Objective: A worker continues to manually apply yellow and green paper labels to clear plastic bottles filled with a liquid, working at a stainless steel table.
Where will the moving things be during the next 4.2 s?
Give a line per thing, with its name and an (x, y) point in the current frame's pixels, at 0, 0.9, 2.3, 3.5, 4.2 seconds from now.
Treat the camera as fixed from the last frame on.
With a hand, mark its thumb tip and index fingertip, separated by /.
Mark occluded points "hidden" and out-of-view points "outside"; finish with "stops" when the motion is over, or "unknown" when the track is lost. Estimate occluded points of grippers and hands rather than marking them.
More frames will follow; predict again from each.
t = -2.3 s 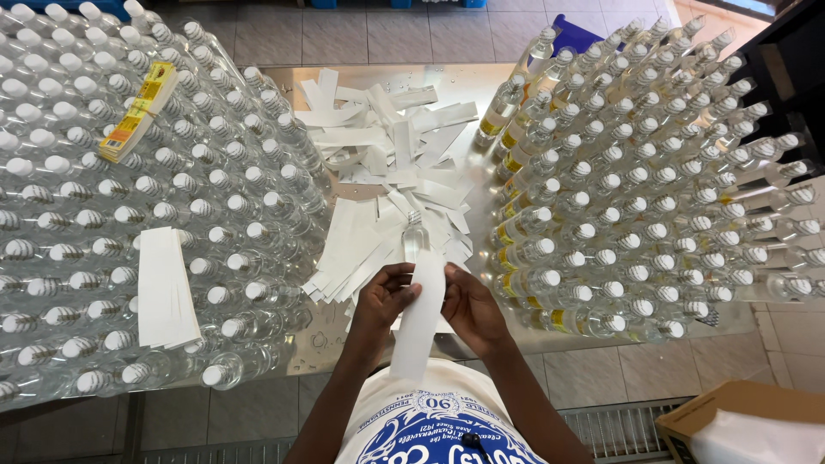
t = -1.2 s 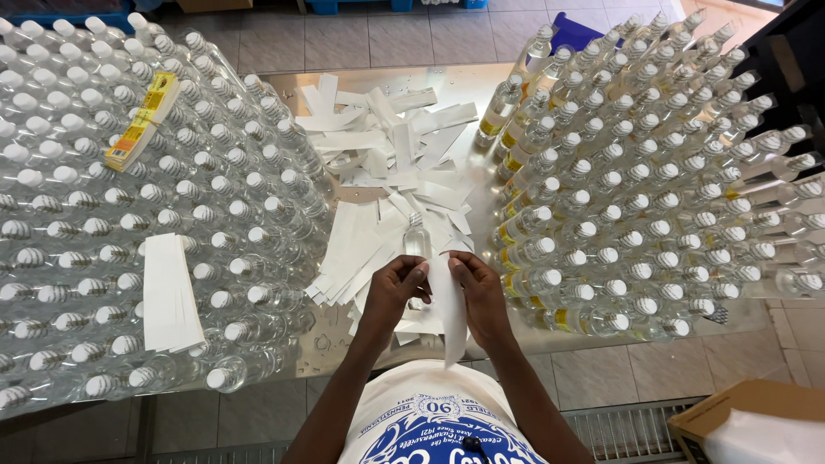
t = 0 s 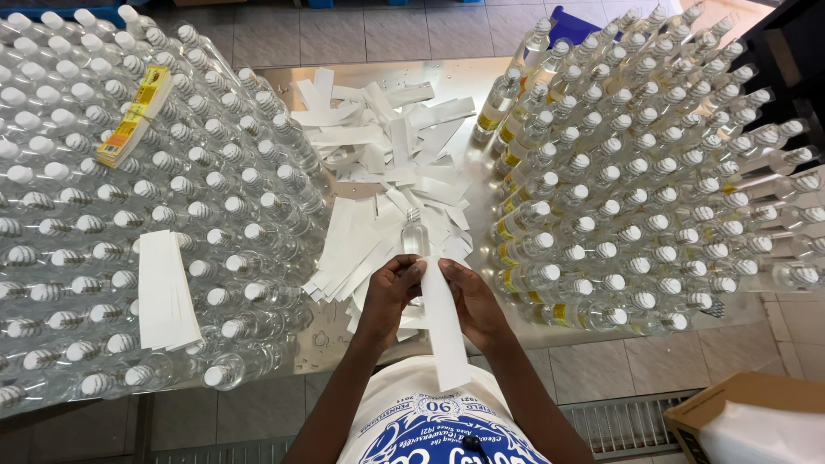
yellow and green label: (442, 322) (431, 313) (413, 283) (403, 300) (409, 316)
white backing paper strip: (442, 322) (431, 313) (413, 283) (403, 300) (406, 308)
left hand: (423, 265)/(424, 262) (416, 265)/(415, 254) (410, 277)/(405, 265) (392, 275)/(386, 254) (399, 276)/(413, 262)
right hand: (444, 264)/(432, 268) (447, 266)/(441, 259) (423, 287)/(423, 275) (411, 279)/(411, 270) (405, 283)/(398, 281)

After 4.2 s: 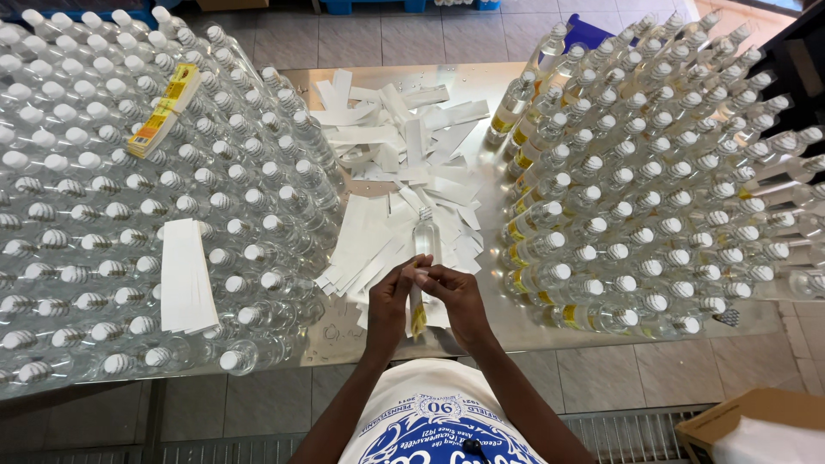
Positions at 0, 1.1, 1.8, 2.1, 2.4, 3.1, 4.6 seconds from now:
yellow and green label: (418, 307) (490, 236) (430, 256) (403, 251) (420, 280) (430, 269) (427, 275)
white backing paper strip: (415, 299) (349, 267) hidden hidden hidden hidden hidden
left hand: (409, 267)/(423, 254) (359, 267)/(324, 256) (418, 270)/(414, 252) (406, 254)/(397, 243) (426, 272)/(419, 245) (425, 278)/(413, 284) (421, 283)/(415, 289)
right hand: (414, 274)/(408, 272) (510, 244)/(507, 239) (440, 259)/(432, 250) (444, 255)/(450, 236) (429, 271)/(434, 274) (441, 271)/(443, 280) (436, 277)/(444, 285)

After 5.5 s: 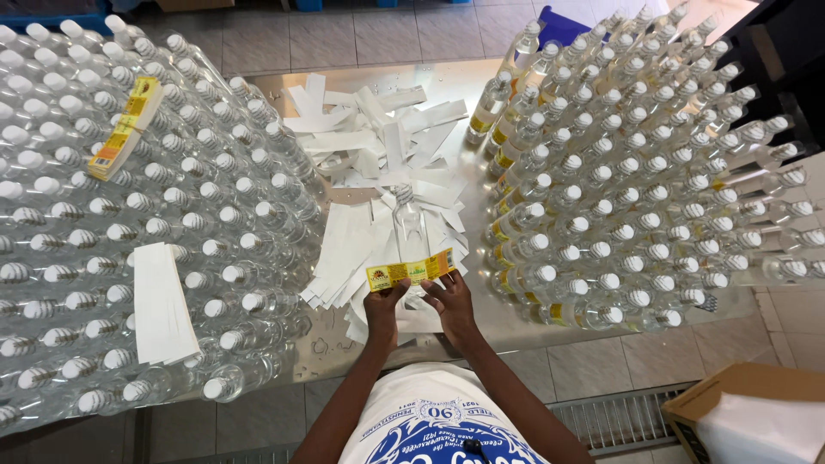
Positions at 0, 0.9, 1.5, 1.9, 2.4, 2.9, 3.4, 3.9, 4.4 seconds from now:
clear bottle with white cap: (411, 237) (356, 294) (411, 295) (495, 323) (534, 308) stops
clear bottle with white cap: (268, 304) (268, 304) (268, 304) (268, 304) (268, 304) (268, 304) (258, 310) (386, 258) (403, 247)
yellow and green label: (410, 271) (413, 280) (434, 304) (476, 333) (515, 305) stops
yellow and green label: hidden hidden hidden hidden hidden hidden (140, 299) (180, 289) (375, 296)
white backing paper strip: hidden hidden hidden hidden hidden hidden (140, 299) (180, 289) (375, 296)
left hand: (413, 278)/(401, 273) (418, 293)/(387, 261) (446, 315)/(433, 282) (486, 347)/(482, 300) (413, 329)/(409, 297) (150, 322)/(111, 320) (155, 335)/(117, 323) (164, 334)/(160, 321) (340, 296)/(329, 281)
right hand: (422, 281)/(435, 262) (421, 300)/(452, 260) (409, 325)/(431, 278) (473, 338)/(500, 317) (505, 307)/(547, 304) (399, 315)/(405, 297) (264, 325)/(267, 285) (376, 274)/(398, 260) (392, 253)/(421, 245)

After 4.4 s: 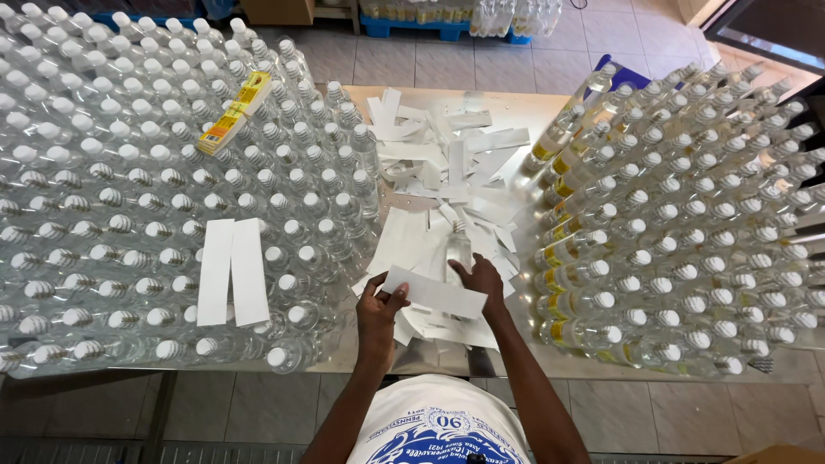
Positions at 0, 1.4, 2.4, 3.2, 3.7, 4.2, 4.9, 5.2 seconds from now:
clear bottle with white cap: (459, 255) (482, 255) stops
yellow and green label: (436, 294) (465, 284) (487, 286) (501, 265) (459, 275) (473, 279) (467, 287) (466, 288)
white backing paper strip: (436, 294) (465, 284) (484, 286) (375, 273) hidden hidden hidden hidden
left hand: (404, 288)/(393, 273) (442, 264)/(445, 252) (494, 285)/(495, 266) (349, 279)/(351, 278) (453, 272)/(454, 275) (463, 281)/(459, 284) (459, 289)/(448, 292) (458, 290)/(448, 292)
right hand: (448, 259)/(472, 258) (490, 298)/(488, 300) (490, 283)/(484, 284) (525, 267)/(521, 263) (496, 309)/(488, 307) (478, 299)/(477, 293) (473, 286)/(480, 294) (473, 287)/(479, 293)

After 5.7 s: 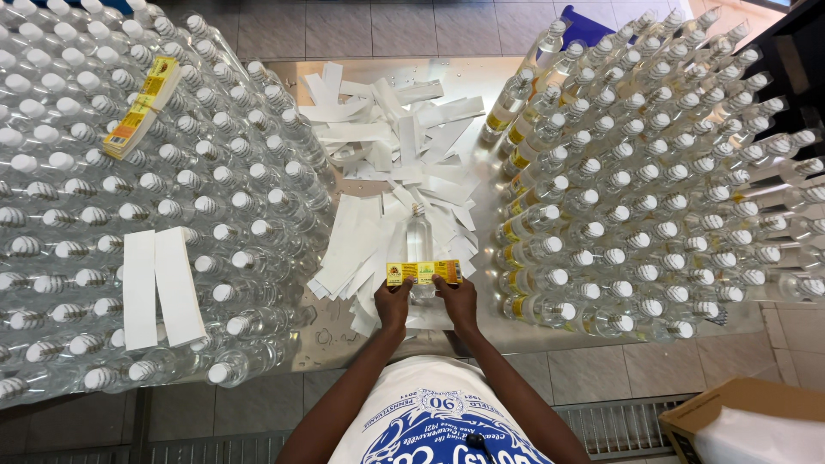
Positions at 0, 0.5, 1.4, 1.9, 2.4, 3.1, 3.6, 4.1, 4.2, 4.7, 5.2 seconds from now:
clear bottle with white cap: (420, 247) (418, 237) (429, 230) (366, 274) (419, 294) (526, 343) (573, 328) (571, 320) stops
yellow and green label: (423, 272) (420, 267) (440, 269) (417, 267) (444, 290) (504, 336) (548, 330) hidden hidden hidden hidden
left hand: (416, 276)/(409, 280) (416, 271)/(408, 274) (444, 296)/(411, 250) (432, 296)/(406, 264) (457, 309)/(433, 267) (508, 360)/(514, 317) (529, 344)/(532, 329) (498, 330)/(505, 325) (482, 331)/(485, 329) (252, 324)/(263, 318) (145, 312)/(110, 307)
right hand: (430, 274)/(439, 277) (423, 276)/(442, 268) (437, 279)/(442, 248) (431, 308)/(464, 278) (423, 304)/(438, 267) (492, 349)/(516, 327) (536, 328)/(568, 334) (505, 346)/(504, 344) (476, 349)/(474, 347) (354, 290)/(349, 288) (271, 350)/(267, 310)

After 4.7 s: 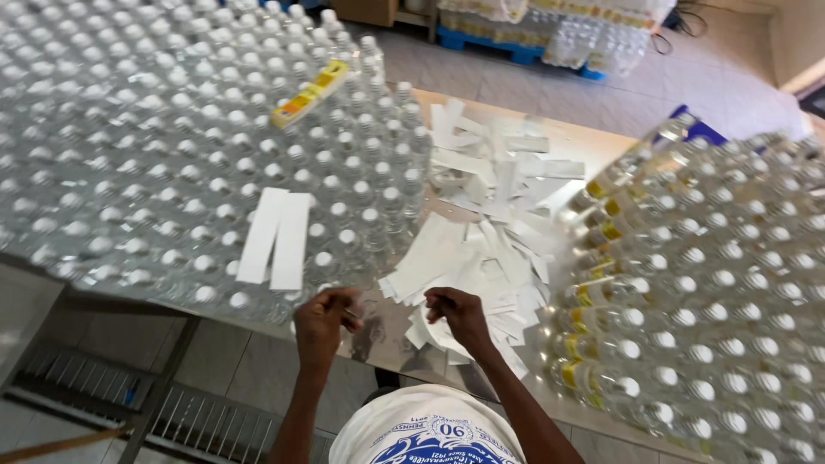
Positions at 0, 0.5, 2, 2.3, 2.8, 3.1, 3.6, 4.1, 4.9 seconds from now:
yellow and green label: (263, 236) (262, 235) (466, 285) (488, 306) (498, 310) (477, 293) (495, 310) (498, 299) (535, 285)
white backing paper strip: (263, 236) (262, 235) (466, 285) (488, 306) (498, 310) (477, 293) (495, 310) (496, 298) (407, 270)
left hand: (344, 296)/(355, 294) (261, 257)/(236, 244) (449, 280)/(453, 275) (479, 290)/(485, 287) (496, 298)/(498, 294) (449, 273)/(455, 268) (495, 295)/(499, 280) (513, 322)/(506, 283) (373, 266)/(372, 268)
right hand: (431, 299)/(426, 296) (343, 327)/(350, 291) (473, 294)/(474, 281) (484, 299)/(492, 280) (512, 298)/(508, 297) (518, 320)/(513, 324) (510, 302)/(505, 299) (512, 301)/(503, 295) (565, 294)/(558, 289)

